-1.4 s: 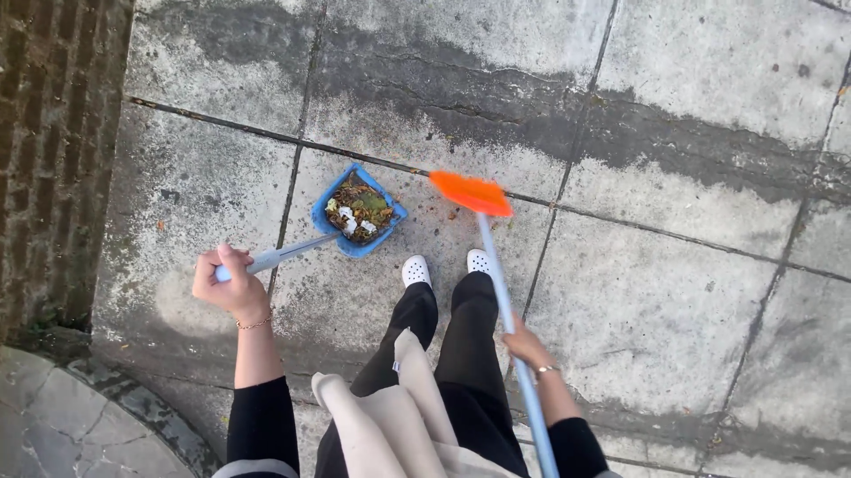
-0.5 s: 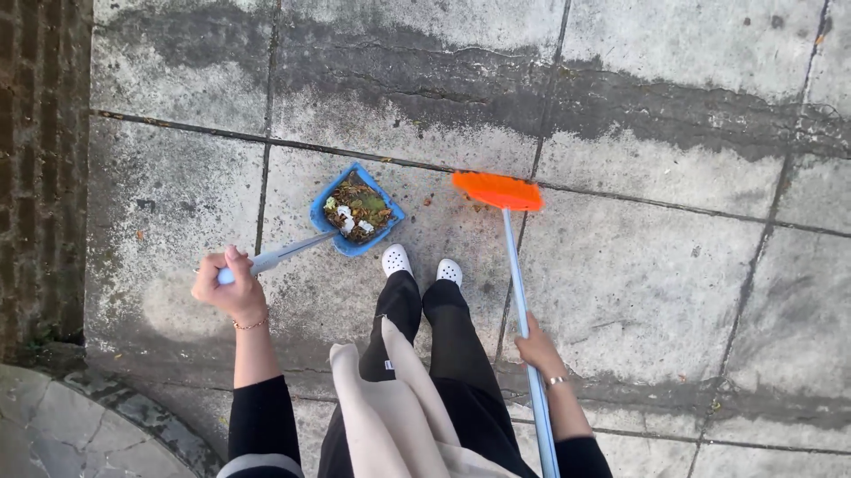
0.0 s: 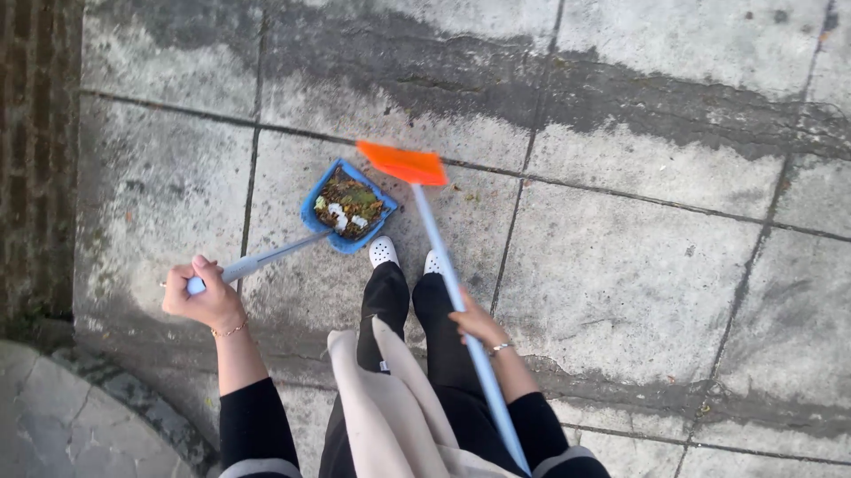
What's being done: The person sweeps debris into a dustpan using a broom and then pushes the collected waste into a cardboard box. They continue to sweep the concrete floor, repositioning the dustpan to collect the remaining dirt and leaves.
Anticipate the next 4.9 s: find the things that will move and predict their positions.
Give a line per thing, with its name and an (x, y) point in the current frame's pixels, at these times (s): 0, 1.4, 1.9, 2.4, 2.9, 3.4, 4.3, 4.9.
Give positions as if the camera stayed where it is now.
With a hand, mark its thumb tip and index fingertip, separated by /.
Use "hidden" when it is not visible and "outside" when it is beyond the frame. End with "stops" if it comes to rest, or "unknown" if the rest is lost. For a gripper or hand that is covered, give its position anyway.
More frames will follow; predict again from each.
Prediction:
orange broom with pale blue handle: (440, 250) (470, 296) (497, 290) (381, 333) (398, 323) (404, 260) (360, 300) (363, 313)
blue long-handled dustpan: (336, 216) (303, 291) (300, 296) (282, 311) (261, 321) (206, 326) (176, 348) (186, 348)
left hand: (197, 251)/(208, 271) (247, 291)/(243, 308) (225, 310)/(225, 326) (238, 319)/(233, 334) (174, 340)/(179, 354) (129, 348)/(141, 352) (133, 362)/(148, 350) (143, 361)/(163, 349)
right hand: (454, 315)/(464, 282) (469, 348)/(480, 319) (494, 355)/(500, 338) (430, 430)/(431, 405) (429, 398)/(431, 375) (415, 313)/(420, 289) (400, 359)/(403, 343) (400, 366)/(405, 347)

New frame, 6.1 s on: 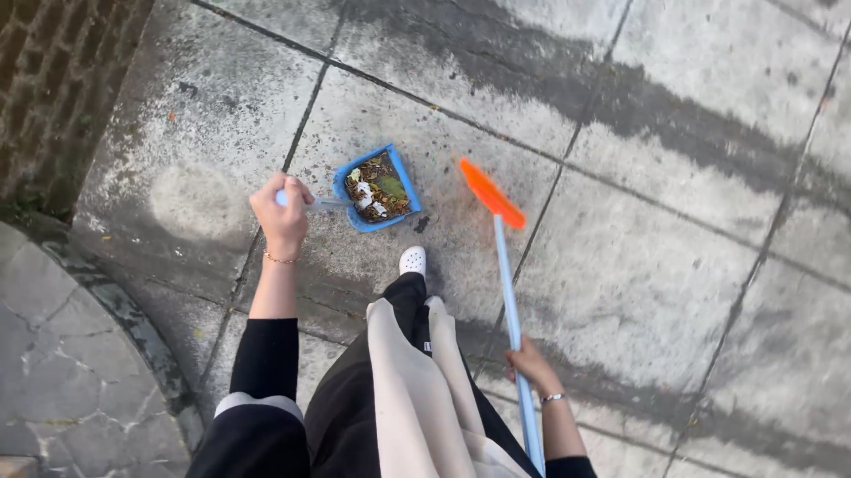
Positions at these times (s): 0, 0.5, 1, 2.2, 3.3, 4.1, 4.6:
orange broom with pale blue handle: (507, 279) (428, 315) (474, 378) (433, 357) (493, 361) (685, 368) (821, 310)
blue long-handled dustpan: (368, 193) (403, 249) (388, 277) (384, 277) (443, 324) (712, 354) outside
left hand: (294, 176)/(305, 194) (337, 217)/(337, 233) (339, 229)/(335, 242) (379, 252)/(370, 260) (461, 237)/(459, 251) (735, 215)/(727, 240) outside
right hand: (505, 352)/(509, 340) (435, 409)/(437, 392) (436, 432)/(448, 422) (387, 435)/(410, 421) (426, 424)/(435, 412) (639, 389)/(626, 395) (779, 336)/(765, 335)

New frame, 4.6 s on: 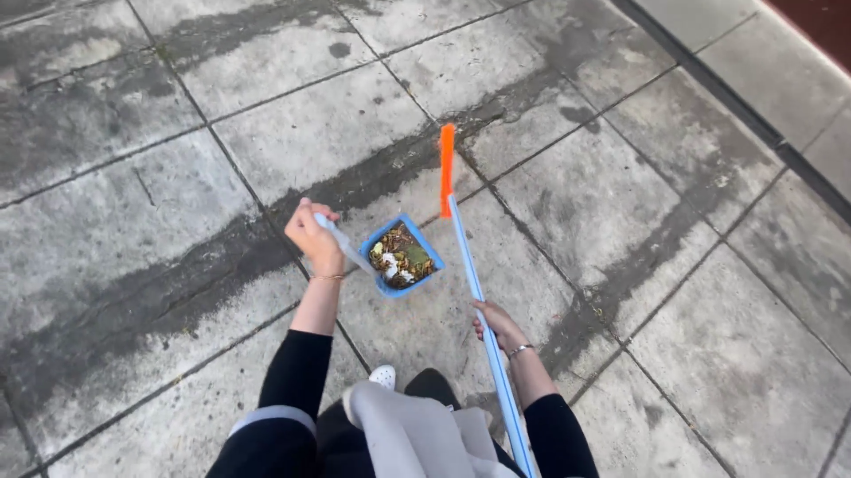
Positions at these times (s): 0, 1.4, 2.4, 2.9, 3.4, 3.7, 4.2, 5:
orange broom with pale blue handle: (471, 266) (479, 39) outside outside (448, 0) outside outside outside
blue long-handled dustpan: (394, 258) outside outside outside outside outside outside outside
left hand: (304, 209)/(325, 222) outside outside outside outside outside outside outside
right hand: (475, 307)/(473, 312) (485, 53)/(487, 57) (480, 4)/(480, 11) (484, 4)/(483, 9) (485, 11)/(479, 16) (495, 0)/(491, 4) outside outside

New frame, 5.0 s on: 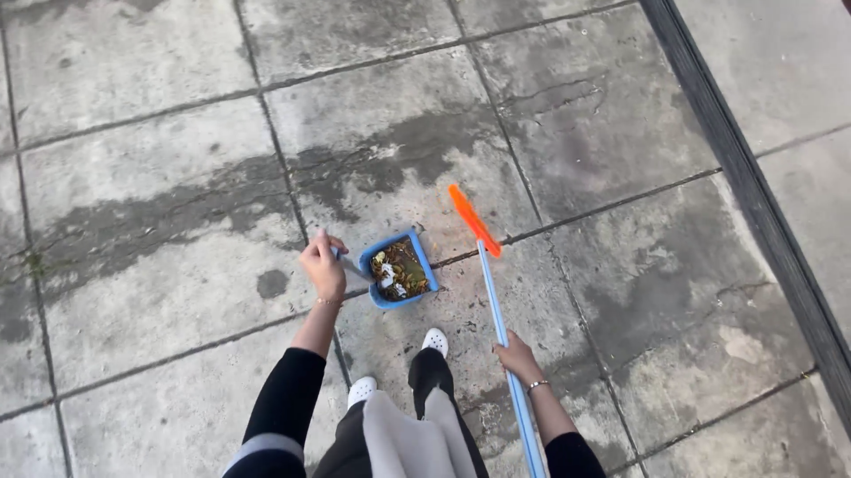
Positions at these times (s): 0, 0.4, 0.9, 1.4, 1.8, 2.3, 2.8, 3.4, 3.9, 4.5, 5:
orange broom with pale blue handle: (493, 299) (488, 291) (509, 286) (510, 278) (467, 292) (448, 291) (445, 304) (490, 354) (456, 320) (429, 292) (411, 297)
blue long-handled dustpan: (394, 271) (426, 226) (433, 228) (433, 231) (429, 234) (425, 237) (423, 234) (424, 228) (420, 225) (414, 220) (408, 211)
left hand: (317, 231)/(339, 248) (383, 200)/(391, 220) (404, 203)/(405, 221) (404, 204)/(408, 220) (397, 206)/(401, 223) (396, 208)/(400, 224) (397, 212)/(398, 225) (385, 184)/(384, 207) (378, 182)/(379, 205) stops
right hand: (494, 346)/(499, 337) (496, 330)/(498, 323) (515, 329)/(517, 316) (517, 330)/(519, 308) (502, 356)/(498, 330) (478, 352)/(475, 330) (446, 355)/(452, 333) (459, 387)/(476, 374) (432, 395)/(446, 373) (415, 378)/(438, 353) (405, 362)/(416, 337)

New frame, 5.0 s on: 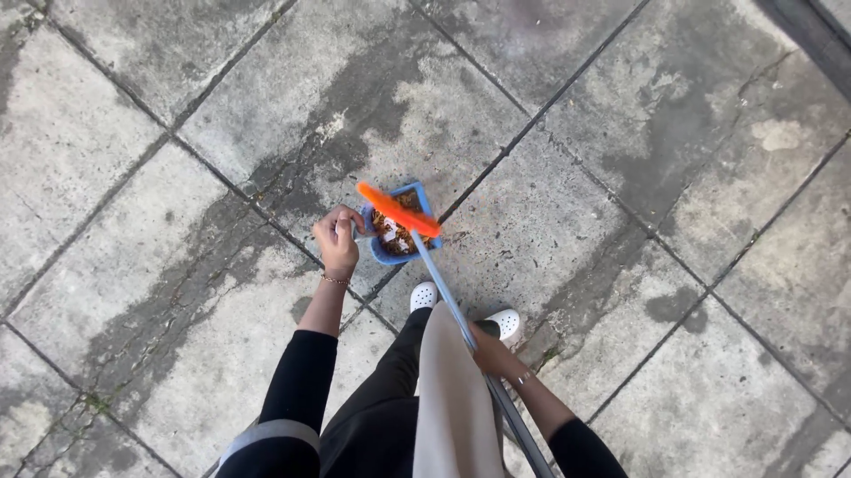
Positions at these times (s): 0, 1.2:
orange broom with pale blue handle: (440, 284) (505, 257)
left hand: (345, 211)/(359, 228) (296, 188)/(296, 190)
right hand: (467, 350)/(465, 320) (510, 326)/(517, 289)

